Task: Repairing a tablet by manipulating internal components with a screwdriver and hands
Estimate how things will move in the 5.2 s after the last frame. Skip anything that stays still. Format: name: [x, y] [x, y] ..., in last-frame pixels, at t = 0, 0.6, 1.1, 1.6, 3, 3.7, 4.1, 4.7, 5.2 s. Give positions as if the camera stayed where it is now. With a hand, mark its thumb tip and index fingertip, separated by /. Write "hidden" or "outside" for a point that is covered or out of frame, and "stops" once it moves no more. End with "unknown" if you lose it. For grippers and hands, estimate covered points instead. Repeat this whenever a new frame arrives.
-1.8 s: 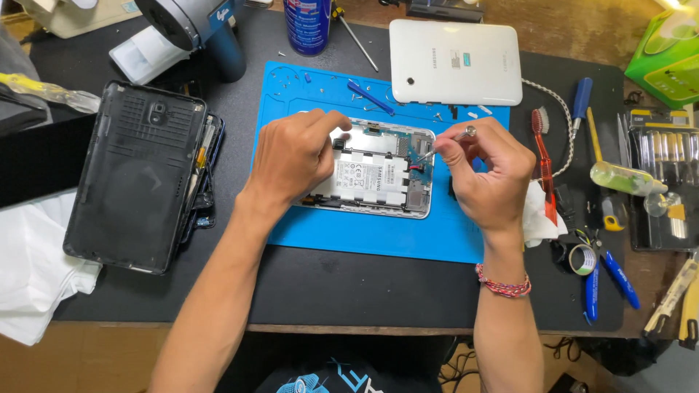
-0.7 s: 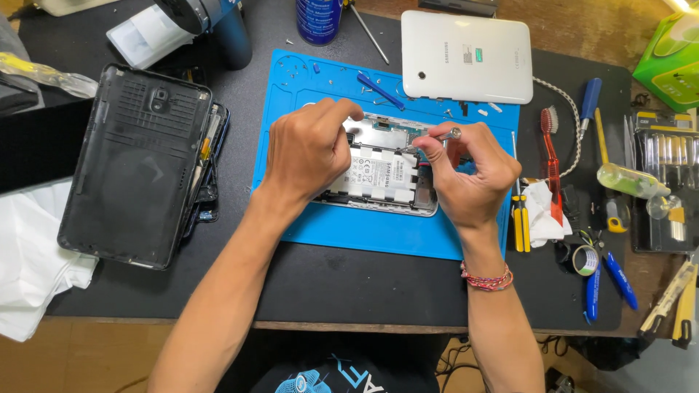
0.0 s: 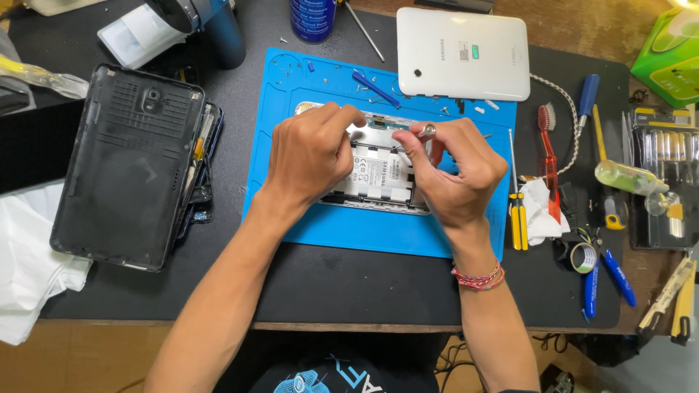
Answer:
silver precision screwdriver: [416, 138] [415, 131] [411, 134] [410, 130] [442, 125] [458, 127] [432, 134] [509, 125] [509, 122]
left hand: [333, 126]/[358, 125] [338, 126]/[360, 127] [336, 127]/[360, 129] [378, 137]/[395, 125] [378, 124]/[398, 118] [370, 129]/[396, 127] [369, 131]/[394, 128] [370, 133]/[398, 133] [451, 212]/[467, 177]
right hand: [400, 127]/[411, 128] [406, 132]/[427, 106] [413, 129]/[418, 117] [407, 135]/[418, 121] [440, 126]/[450, 98] [459, 121]/[475, 93] [436, 130]/[449, 107] [503, 114]/[519, 95] [500, 118]/[510, 108]

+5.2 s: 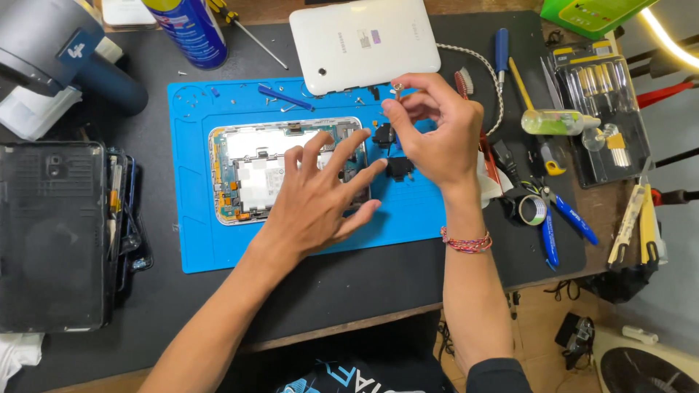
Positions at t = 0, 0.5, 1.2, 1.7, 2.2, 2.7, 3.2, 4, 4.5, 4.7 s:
silver precision screwdriver: [398, 100] [406, 98] [329, 150] [311, 161] [284, 190] [279, 192] [273, 193] [288, 187] [291, 186] [286, 189]
left hand: [377, 199]/[380, 162] [390, 208]/[385, 154] [245, 131]/[249, 131] [217, 127]/[222, 124] [209, 128]/[217, 124] [215, 131]/[224, 126] [218, 132]/[226, 128] [283, 196]/[275, 189] [290, 199]/[275, 194] [295, 206]/[273, 190]
right hand: [387, 99]/[394, 87] [396, 91]/[401, 79] [317, 147]/[335, 132] [303, 162]/[322, 147] [272, 198]/[288, 180] [266, 198]/[281, 185] [265, 195]/[266, 191] [284, 193]/[294, 164] [284, 202]/[288, 161] [290, 199]/[288, 156]

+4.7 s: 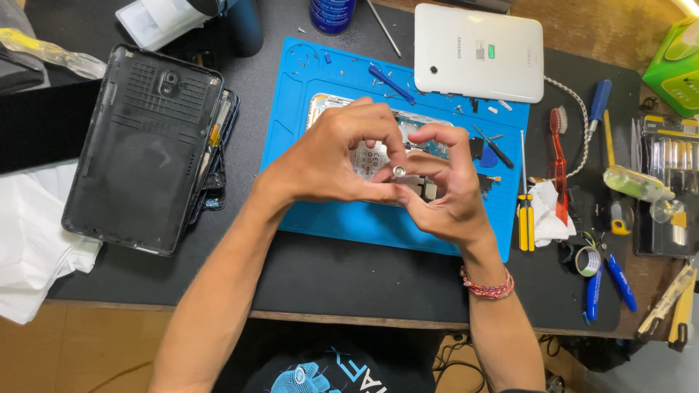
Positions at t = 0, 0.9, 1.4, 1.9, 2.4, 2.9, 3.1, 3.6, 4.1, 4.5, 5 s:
silver precision screwdriver: [396, 175] [407, 171] [428, 156] [479, 145] [546, 133] [577, 115] [574, 117] [495, 130] [434, 152] [429, 171] [438, 176]
left hand: [410, 194]/[397, 172] [410, 187]/[399, 173] [414, 188]/[416, 158] [439, 182]/[447, 162] [478, 173]/[497, 151] [479, 168]/[503, 153] [480, 163]/[502, 147] [419, 159]/[440, 148] [377, 138]/[397, 115] [364, 135]/[385, 116] [367, 138]/[392, 122]
right hand: [392, 184]/[415, 143] [393, 184]/[405, 131] [412, 174]/[446, 112] [457, 160]/[512, 97] [521, 145]/[575, 96] [555, 124]/[607, 98] [550, 125]/[595, 107] [476, 143]/[516, 110] [415, 168]/[469, 109] [418, 176]/[439, 142] [428, 184]/[446, 156]

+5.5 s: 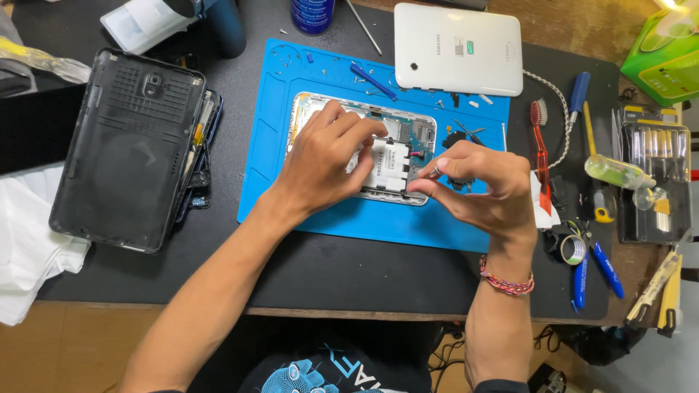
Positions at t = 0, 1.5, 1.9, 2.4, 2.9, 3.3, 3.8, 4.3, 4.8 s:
left hand: [363, 143]/[384, 132] [369, 149]/[380, 150] [369, 149]/[379, 151] [371, 151]/[379, 151] [372, 152]/[380, 151] [396, 173]/[400, 166] [420, 186]/[411, 181] stops
right hand: [414, 183]/[435, 178] [414, 178]/[438, 173] [414, 180]/[437, 173] [414, 180]/[437, 176] [408, 184]/[424, 187] [430, 173]/[422, 177] [414, 178]/[417, 172] [420, 180]/[422, 159] [420, 183]/[422, 153]

